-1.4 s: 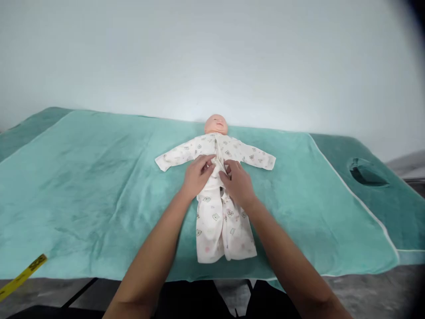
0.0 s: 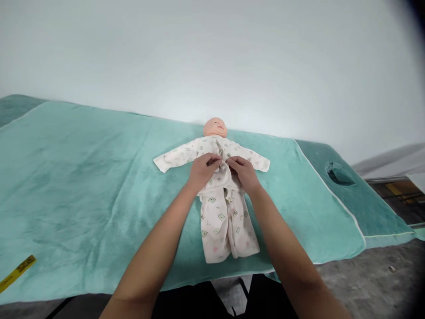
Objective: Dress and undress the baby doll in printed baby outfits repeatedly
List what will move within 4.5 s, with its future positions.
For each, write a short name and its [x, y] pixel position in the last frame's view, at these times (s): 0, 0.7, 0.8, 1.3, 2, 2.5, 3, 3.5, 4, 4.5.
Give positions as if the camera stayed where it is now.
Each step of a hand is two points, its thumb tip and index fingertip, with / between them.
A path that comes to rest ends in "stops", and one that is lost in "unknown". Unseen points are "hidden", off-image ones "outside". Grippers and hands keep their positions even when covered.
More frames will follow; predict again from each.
left hand: [221, 163]/[222, 162] [221, 160]/[220, 161] [220, 160]/[219, 160] [220, 162]/[220, 163] [220, 163]/[220, 161] [218, 164]/[220, 160] [219, 163]/[215, 160] [210, 164]/[219, 165] [199, 158]/[205, 155] [165, 170]/[158, 166]

